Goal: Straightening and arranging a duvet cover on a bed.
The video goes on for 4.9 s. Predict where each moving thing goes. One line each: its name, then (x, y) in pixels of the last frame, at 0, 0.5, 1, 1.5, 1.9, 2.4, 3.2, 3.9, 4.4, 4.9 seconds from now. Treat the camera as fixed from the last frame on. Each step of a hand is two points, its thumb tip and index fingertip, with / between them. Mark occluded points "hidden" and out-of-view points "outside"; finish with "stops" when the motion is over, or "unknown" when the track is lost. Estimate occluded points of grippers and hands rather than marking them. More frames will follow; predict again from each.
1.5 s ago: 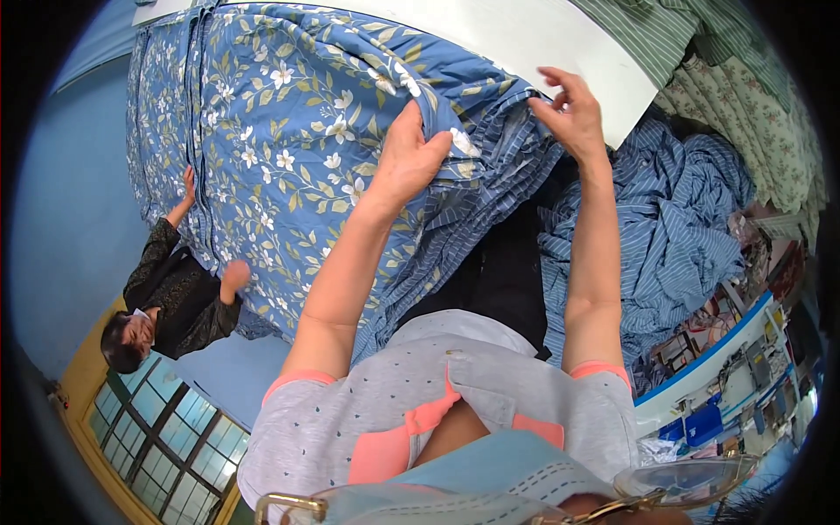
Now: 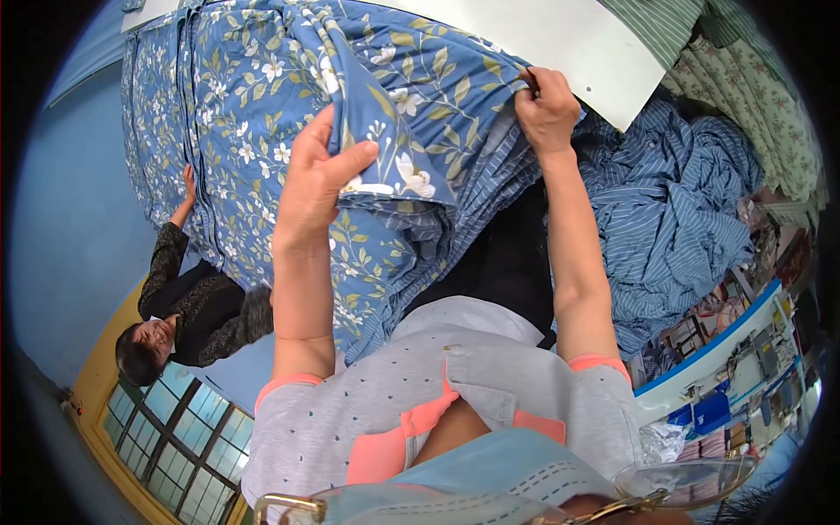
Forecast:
bunch of blue floral duvet covers: (282, 151) (285, 150) (292, 146) (289, 149) (289, 152) (287, 149) (287, 152) (282, 164) (294, 153) (288, 184)
left hand: (380, 143)/(379, 111) (398, 119)/(405, 90) (405, 123)/(408, 96) (405, 122)/(407, 96) (408, 122)/(411, 96) (404, 123)/(407, 98) (403, 119)/(406, 95) (421, 118)/(423, 91) (445, 124)/(442, 90) (418, 162)/(407, 123)
right hand: (530, 89)/(526, 75) (544, 95)/(551, 93) (530, 110)/(542, 99) (542, 116)/(542, 111) (518, 105)/(537, 88) (551, 112)/(547, 100) (561, 78)/(566, 71) (565, 105)/(564, 103) (560, 104)/(554, 91) (471, 171)/(471, 162)

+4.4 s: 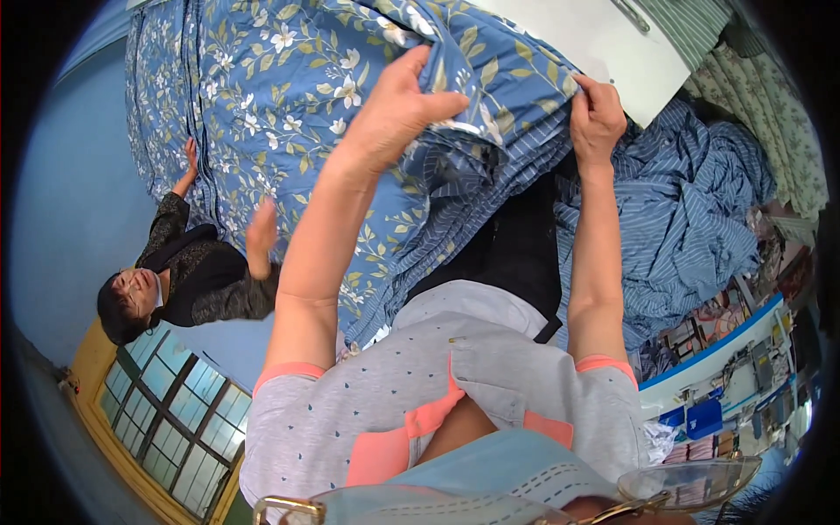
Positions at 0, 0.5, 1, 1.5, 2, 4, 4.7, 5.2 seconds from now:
bunch of blue floral duvet covers: (302, 125) (294, 157) (273, 199) (294, 206) (328, 214) (333, 256) (327, 221) (330, 204)
left hand: (466, 102)/(464, 67) (436, 139)/(426, 97) (415, 154)/(406, 120) (491, 55)/(484, 68) (380, 167)/(373, 157) (393, 265)/(365, 266) (365, 315)/(370, 278) (364, 315)/(375, 312)
right hand: (582, 92)/(577, 78) (490, 152)/(491, 143) (442, 181)/(430, 170) (479, 114)/(479, 77) (528, 65)/(531, 56) outside outside outside

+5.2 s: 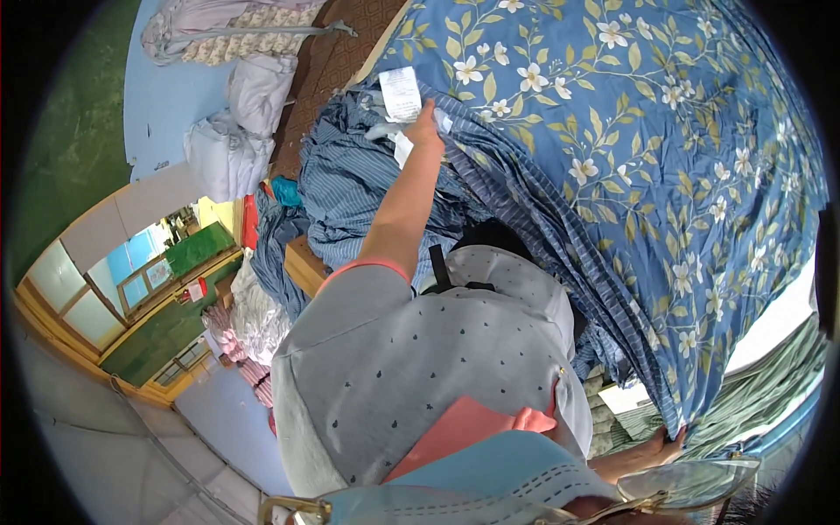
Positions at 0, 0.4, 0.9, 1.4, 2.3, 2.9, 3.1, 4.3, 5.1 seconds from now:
bunch of blue floral duvet covers: (630, 151) (680, 140) (747, 142) (743, 81) (727, 70) (770, 123) (775, 141) (748, 91) (748, 91)
left hand: (427, 94)/(423, 100) (439, 109)/(429, 114) (387, 50)/(391, 47) outside (584, 7)/outside (597, 86)/(571, 55) (598, 84)/(572, 53) (503, 197)/(494, 145) (503, 207)/(482, 160)

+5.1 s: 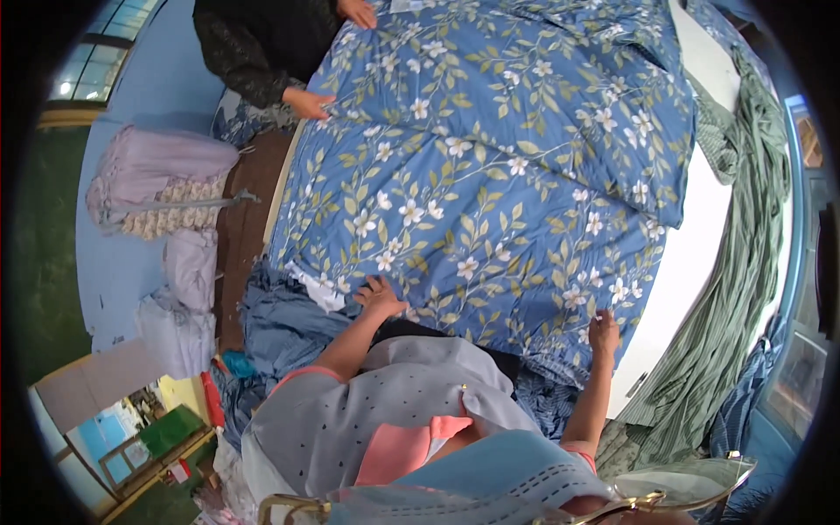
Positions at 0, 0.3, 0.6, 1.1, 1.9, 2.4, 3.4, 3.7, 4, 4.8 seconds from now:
bunch of blue floral duvet covers: (466, 243) (466, 243) (466, 243) (466, 243) (501, 251) (521, 224) (554, 233) (546, 226) (545, 217) (553, 227)
left hand: (409, 305)/(379, 276) (436, 237)/(412, 203) (443, 188)/(415, 175) (447, 183)/(417, 172) (510, 356)/(541, 338) (549, 356)/(560, 353) (571, 368)/(573, 367) (570, 369)/(572, 368) stops
right hand: (595, 319)/(598, 313) (610, 251)/(616, 251) (633, 223)/(623, 223) (609, 220)/(620, 217) (591, 380)/(603, 390) (600, 387)/(599, 387) (609, 390)/(613, 396) (594, 388)/(596, 390) (598, 427)/(595, 429) (580, 392)/(589, 397)

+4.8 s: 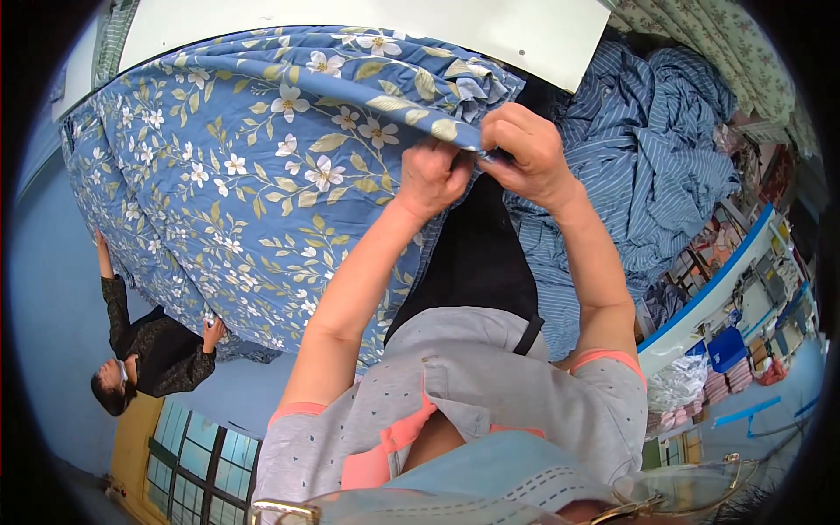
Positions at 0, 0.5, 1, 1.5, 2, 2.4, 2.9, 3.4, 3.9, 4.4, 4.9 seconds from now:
bunch of blue floral duvet covers: (276, 190) (269, 204) (267, 197) (264, 192) (262, 190) (260, 191) (259, 195) (261, 191) (252, 192) (244, 199) (277, 224)
left hand: (466, 155)/(466, 144) (462, 187)/(447, 163) (439, 144)/(423, 137) (422, 131)/(410, 131) (424, 132)/(406, 124) (428, 130)/(397, 116) (434, 136)/(417, 121) (427, 160)/(421, 155) (417, 158)/(405, 143) (415, 160)/(397, 142) (424, 126)/(390, 108)
right hand: (484, 155)/(493, 144) (443, 208)/(447, 194) (465, 101)/(460, 95) (469, 70)/(453, 56) (436, 120)/(435, 95) (495, 86)/(478, 72) (470, 105)/(468, 95) (461, 112)/(459, 101) (474, 78)/(459, 56) (472, 76)/(468, 65) (419, 174)/(421, 83)

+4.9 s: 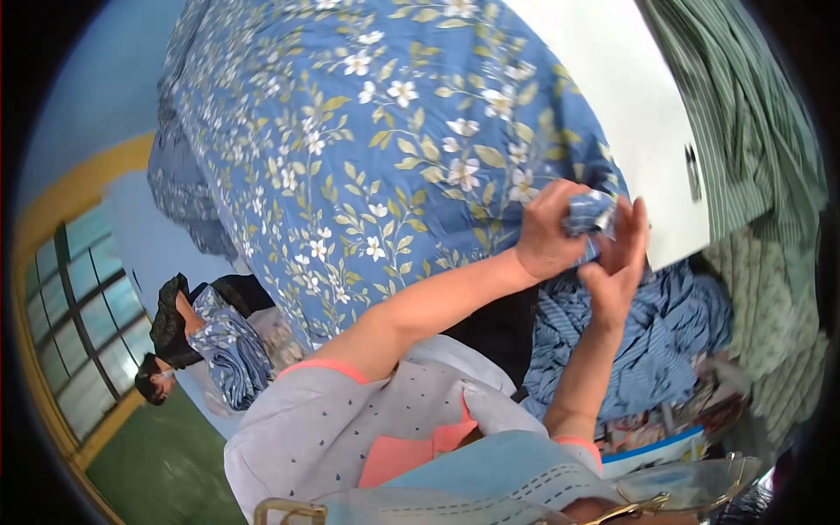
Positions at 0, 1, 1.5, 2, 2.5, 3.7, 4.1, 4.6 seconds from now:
bunch of blue floral duvet covers: (381, 164) (336, 220) (334, 206) (263, 209) (306, 91) (272, 125) (280, 117) (335, 97)
left hand: (593, 227)/(591, 199) (351, 322)/(359, 284) (345, 327)/(348, 329) (204, 289)/(205, 290) (212, 165)/(202, 176) (263, 181)/(249, 187) (262, 186)/(249, 190) unknown
right hand: (581, 256)/(619, 207) (648, 119)/(648, 112) (647, 121)/(643, 118) outside outside (269, 60)/(262, 46) (283, 29)/(274, 19) outside

